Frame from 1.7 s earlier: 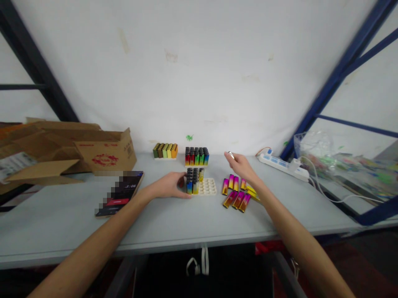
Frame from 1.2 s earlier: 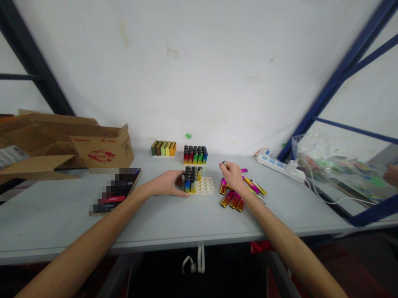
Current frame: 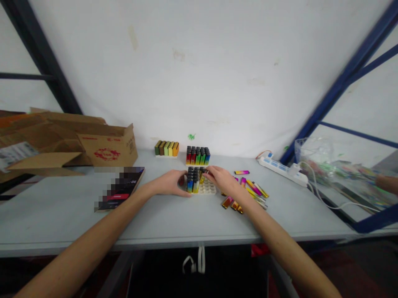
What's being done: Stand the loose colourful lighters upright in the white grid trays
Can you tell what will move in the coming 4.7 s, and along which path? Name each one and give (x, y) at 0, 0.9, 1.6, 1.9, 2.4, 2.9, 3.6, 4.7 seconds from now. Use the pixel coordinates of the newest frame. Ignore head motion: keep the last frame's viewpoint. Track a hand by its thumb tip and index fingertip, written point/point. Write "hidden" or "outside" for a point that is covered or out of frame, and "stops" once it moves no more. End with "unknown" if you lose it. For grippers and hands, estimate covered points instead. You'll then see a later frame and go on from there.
silver and yellow lighter: (262, 191) (260, 185) (230, 162) (227, 168) (217, 169) (205, 179) stops
right hand: (203, 175)/(205, 175) (259, 185)/(259, 185) (225, 158)/(230, 171) (221, 166)/(228, 176) (214, 171)/(215, 171) (207, 177)/(206, 177) (240, 178)/(241, 180) (258, 199)/(253, 197)

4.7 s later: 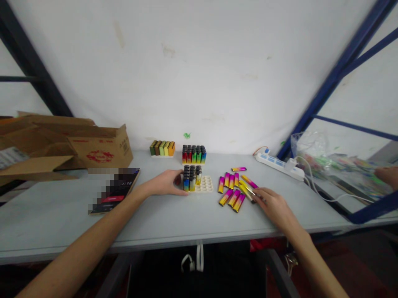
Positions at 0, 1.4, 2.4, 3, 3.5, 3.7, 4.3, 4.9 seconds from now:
silver and yellow lighter: (251, 191) (229, 160) (216, 167) (201, 179) stops
silver and yellow lighter: (246, 193) (246, 193) (246, 193) (246, 193) (246, 193) (246, 188) (245, 180) (223, 157)
right hand: (255, 195)/(250, 194) (227, 151)/(228, 152) (215, 157)/(209, 167) (201, 172)/(205, 178) (198, 183)/(205, 182) (222, 179)/(227, 181) (248, 183)/(253, 185) (223, 151)/(222, 152)

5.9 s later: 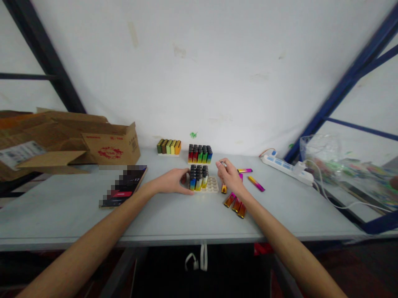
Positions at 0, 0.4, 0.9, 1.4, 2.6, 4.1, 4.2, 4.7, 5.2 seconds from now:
silver and yellow lighter: (224, 166) (217, 178) (206, 181) stops
pink and gold lighter: (256, 184) (256, 184) (256, 184) hidden (248, 162) (235, 174) (233, 177) (228, 165) (232, 168)
right hand: (217, 163)/(218, 170) (213, 170)/(213, 173) (204, 182)/(208, 183) (233, 161)/(235, 169) (243, 162)/(244, 159) (228, 165)/(231, 170) (224, 166)/(228, 171) (222, 162)/(221, 164) (234, 155)/(230, 169)

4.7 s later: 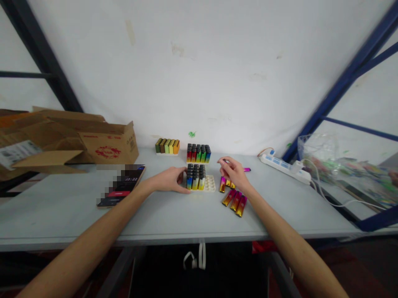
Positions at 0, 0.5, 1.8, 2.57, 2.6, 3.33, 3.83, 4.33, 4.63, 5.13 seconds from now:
pink and gold lighter: (226, 164) (230, 167) (209, 170) stops
pink and gold lighter: (223, 185) (223, 185) (223, 185) (223, 185) (223, 185) (226, 160) (227, 167) stops
right hand: (220, 162)/(219, 163) (232, 154)/(228, 168) (209, 170)/(209, 167) (226, 170)/(227, 170) (225, 172)/(226, 171) (221, 160)/(221, 164) (221, 165)/(225, 175) unknown

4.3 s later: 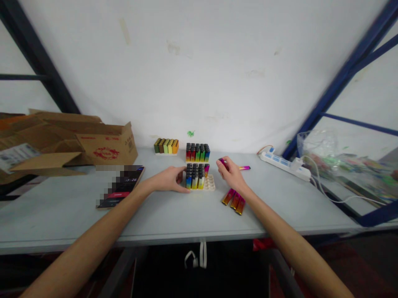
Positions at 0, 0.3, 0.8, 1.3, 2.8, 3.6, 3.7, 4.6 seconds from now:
pink and gold lighter: (226, 167) (226, 167) (225, 165) (213, 172) (207, 171) stops
pink and gold lighter: (228, 197) (228, 197) (228, 197) (228, 197) (228, 197) (221, 169) (220, 163) (225, 165)

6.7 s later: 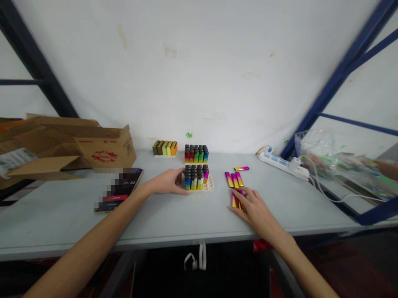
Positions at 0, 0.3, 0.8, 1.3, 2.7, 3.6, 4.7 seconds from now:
pink and gold lighter: (235, 200) (238, 196) (230, 192) (220, 163) (224, 166) (208, 178) (206, 178)
pink and gold lighter: (242, 201) (244, 196) (246, 195) (247, 193) (247, 193) (247, 193) (250, 187)
right hand: (231, 209)/(231, 192) (241, 203)/(238, 189) (231, 192)/(231, 190) (219, 166)/(214, 159) (217, 164)/(222, 172) (207, 178)/(210, 180) (244, 189)/(246, 190)

